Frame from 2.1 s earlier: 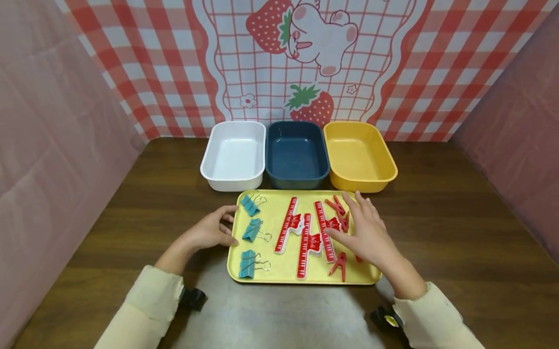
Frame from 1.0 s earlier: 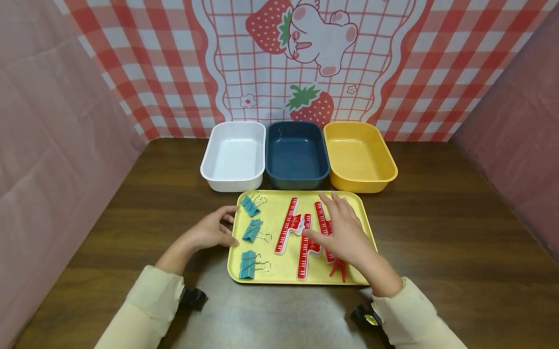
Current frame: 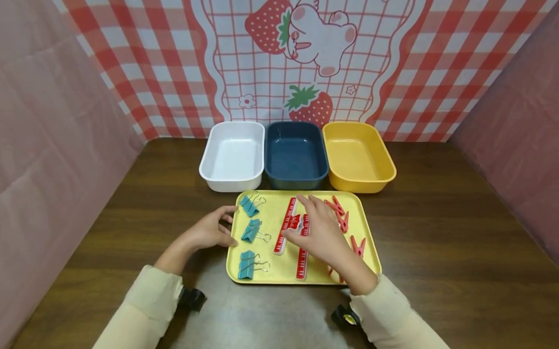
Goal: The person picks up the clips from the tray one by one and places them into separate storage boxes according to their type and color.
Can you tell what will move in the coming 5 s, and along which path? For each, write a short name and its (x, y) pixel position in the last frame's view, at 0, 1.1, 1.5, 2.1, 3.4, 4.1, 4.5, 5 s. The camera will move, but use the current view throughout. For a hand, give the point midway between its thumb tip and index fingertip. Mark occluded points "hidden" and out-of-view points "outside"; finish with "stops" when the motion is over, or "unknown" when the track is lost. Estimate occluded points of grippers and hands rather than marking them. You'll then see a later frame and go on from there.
right hand: (295, 213) (282, 215) (276, 216) (266, 219) (252, 228) (253, 233) (254, 230) (254, 222)

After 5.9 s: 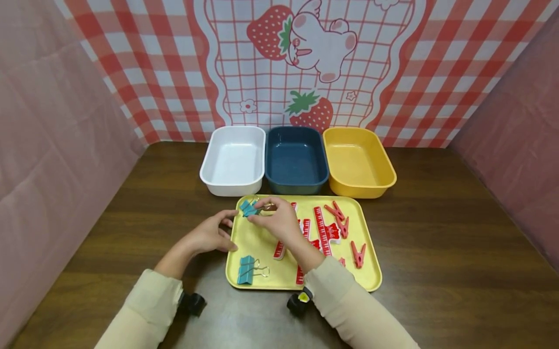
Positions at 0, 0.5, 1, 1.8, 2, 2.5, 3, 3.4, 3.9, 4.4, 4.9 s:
teal binder clip: (252, 210) (254, 197) (255, 190) (250, 177) (248, 176) (249, 169) (246, 162) (243, 164) (236, 180) stops
right hand: (258, 212) (259, 199) (262, 190) (255, 179) (253, 178) (254, 171) (251, 165) (248, 166) (251, 164) (257, 163) (261, 167)

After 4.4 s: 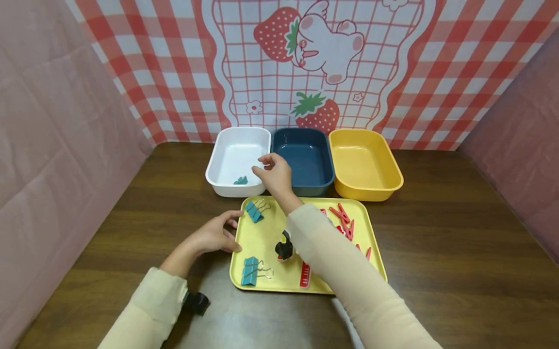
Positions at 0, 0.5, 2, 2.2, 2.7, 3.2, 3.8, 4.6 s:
right hand: (262, 164) (267, 169) (262, 197) (261, 202) (260, 208) (261, 206) stops

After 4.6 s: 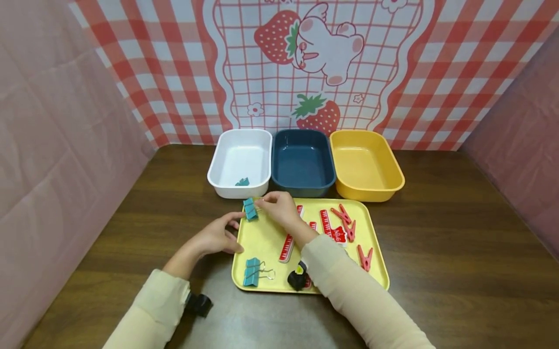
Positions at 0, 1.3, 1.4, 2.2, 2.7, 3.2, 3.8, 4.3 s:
teal binder clip: (251, 209) (253, 192) (252, 189) (253, 175) (250, 169) (253, 177) stops
right hand: (263, 203) (265, 179) (265, 177) (265, 163) (265, 159) (268, 158) (271, 160) (272, 167)

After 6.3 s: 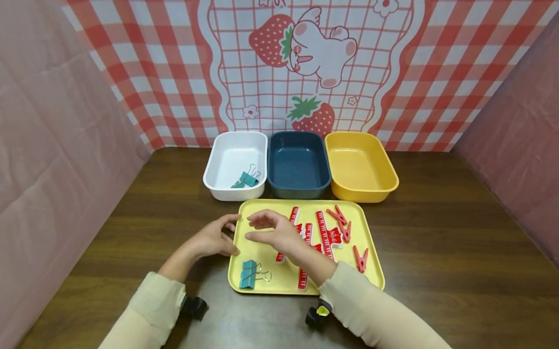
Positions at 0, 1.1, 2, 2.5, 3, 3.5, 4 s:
teal binder clip: (250, 274) (249, 273) (244, 261) (245, 249) (249, 229) (247, 213) (247, 197)
right hand: (254, 226) (252, 274) (249, 265) (252, 250) (254, 231) (254, 214) (252, 198)

